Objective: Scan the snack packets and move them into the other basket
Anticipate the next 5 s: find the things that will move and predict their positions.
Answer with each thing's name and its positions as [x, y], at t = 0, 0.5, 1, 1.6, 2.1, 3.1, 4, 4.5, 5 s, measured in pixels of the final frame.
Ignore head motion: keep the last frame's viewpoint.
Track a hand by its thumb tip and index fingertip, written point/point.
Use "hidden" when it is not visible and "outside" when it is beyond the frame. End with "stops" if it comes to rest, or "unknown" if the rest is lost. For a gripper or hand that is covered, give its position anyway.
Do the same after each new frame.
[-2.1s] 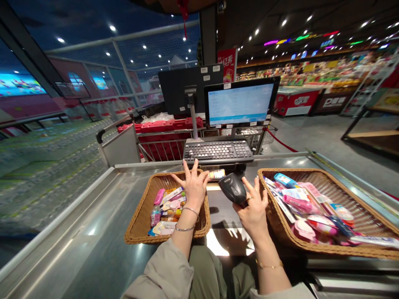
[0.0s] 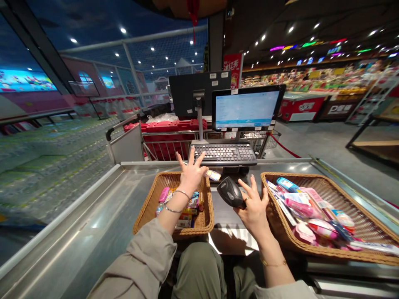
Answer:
right hand: [239, 202]/[235, 193] [242, 202]/[240, 198] [243, 203]/[240, 197] [244, 205]/[241, 198] [246, 207]/[243, 200] stops

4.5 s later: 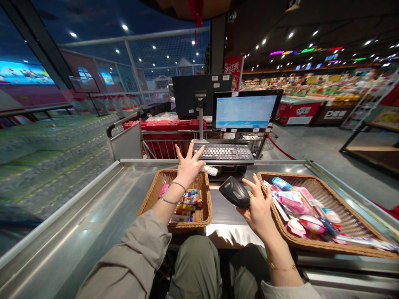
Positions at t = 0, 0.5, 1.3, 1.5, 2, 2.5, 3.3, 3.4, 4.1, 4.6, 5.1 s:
left hand: [204, 166]/[204, 167] [204, 166]/[204, 167] [210, 170]/[204, 167] [208, 167]/[207, 170] [210, 173]/[208, 173] [212, 174]/[209, 170] [211, 174]/[209, 170] [211, 174]/[209, 170] [210, 172]/[208, 169] [209, 172]/[207, 169] [212, 176]/[208, 171]

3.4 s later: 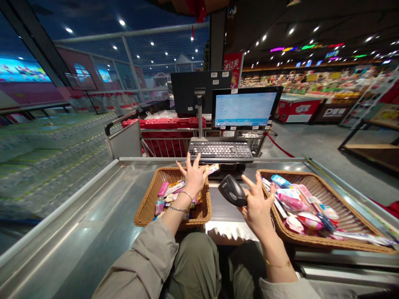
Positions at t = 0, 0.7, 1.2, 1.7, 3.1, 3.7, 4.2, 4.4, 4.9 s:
black handheld barcode scanner: [233, 190] [235, 189] [235, 189] [236, 188] [227, 190] [226, 191] [227, 193] [227, 193] [224, 191]
small yellow candy tube: [212, 169] [211, 168] [208, 166] [207, 167] [202, 173] [205, 174] [205, 172] [205, 172] [200, 170]
left hand: [210, 172]/[209, 168] [209, 169]/[208, 167] [208, 170]/[207, 167] [211, 174]/[208, 168] [207, 178]/[204, 176] [209, 179]/[207, 176] [208, 177]/[207, 174] [208, 177]/[207, 173] [201, 174]/[201, 171]
right hand: [245, 201]/[238, 194] [245, 199]/[240, 192] [244, 199]/[240, 191] [240, 197]/[241, 194] [233, 201]/[231, 195] [232, 202]/[230, 196] [231, 203]/[228, 195] stops

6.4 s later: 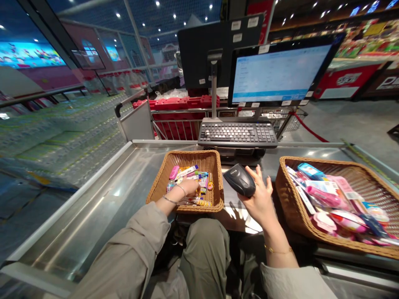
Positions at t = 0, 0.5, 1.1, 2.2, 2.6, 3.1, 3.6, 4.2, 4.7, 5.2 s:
black handheld barcode scanner: [240, 180] [241, 182] [238, 182] [236, 183] [240, 182] [249, 184] [255, 184] [256, 185] [258, 184] [282, 177]
white and purple snack stick packet: [188, 171] [188, 171] hidden [198, 170] [209, 168] [223, 164] [234, 160] [235, 157] [237, 157] [252, 153]
left hand: [196, 195]/[198, 195] [198, 203]/[201, 199] [198, 183]/[198, 180] [192, 175]/[191, 171] [200, 170]/[200, 164] [212, 166]/[213, 161] [227, 163]/[226, 157] [227, 160]/[227, 155] [228, 160]/[228, 154] [245, 155]/[245, 148]
right hand: [241, 191]/[239, 184] [242, 191]/[240, 186] [241, 192]/[239, 185] [239, 193]/[239, 191] [245, 192]/[243, 186] [256, 195]/[253, 188] [256, 194]/[258, 188] [257, 195]/[259, 188] [259, 194]/[261, 189] [279, 188]/[287, 173]

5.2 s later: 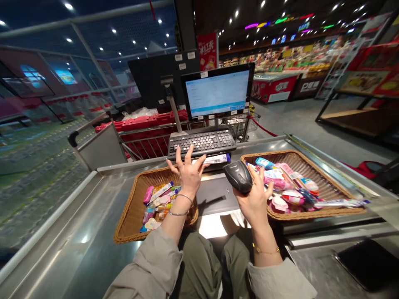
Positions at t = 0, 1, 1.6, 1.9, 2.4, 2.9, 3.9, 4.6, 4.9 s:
black handheld barcode scanner: [238, 176] [285, 182] [251, 182] [225, 185] [202, 186] [202, 187] [202, 187] [205, 185] [208, 183]
white and purple snack stick packet: [215, 159] [273, 161] [268, 174] stops
white and purple snack stick packet: [161, 192] [161, 192] [161, 192] [161, 192] [161, 192] [161, 192] [161, 189] [168, 176] [178, 169]
left hand: [207, 163]/[206, 157] [269, 158]/[273, 148] [222, 173]/[219, 157] [190, 185]/[185, 169] [171, 195]/[168, 180] [163, 199]/[162, 189] [162, 196]/[160, 193] [166, 182]/[168, 177] [175, 176]/[176, 170]
right hand: [238, 186]/[241, 172] [270, 184]/[300, 178] [246, 189]/[254, 174] [227, 194]/[226, 186] [208, 195]/[203, 189] [204, 195]/[202, 190] [205, 195]/[203, 190] [208, 193]/[206, 188] [211, 191]/[209, 185]

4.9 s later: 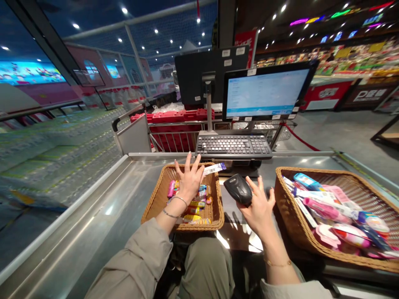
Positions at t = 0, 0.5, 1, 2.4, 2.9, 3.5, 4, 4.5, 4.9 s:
black handheld barcode scanner: [238, 189] [250, 189] [257, 190] [283, 188] [331, 198] [377, 213] [306, 191] [245, 185] [240, 187]
white and purple snack stick packet: [214, 169] [233, 165] [243, 165] [257, 165] [288, 171] [307, 187] stops
left hand: [204, 174]/[205, 168] [224, 170]/[224, 164] [233, 170]/[235, 164] [250, 168]/[252, 162] [280, 170]/[287, 164] [316, 176]/[335, 164] [245, 187]/[244, 170] [197, 189]/[197, 176] [188, 199]/[193, 185]
right hand: [241, 198]/[240, 192] [251, 198]/[252, 189] [259, 200]/[261, 186] [280, 197]/[286, 185] [314, 200]/[357, 190] [348, 209]/[396, 211] [293, 197]/[313, 184] [244, 195]/[244, 186] [239, 197]/[239, 191]

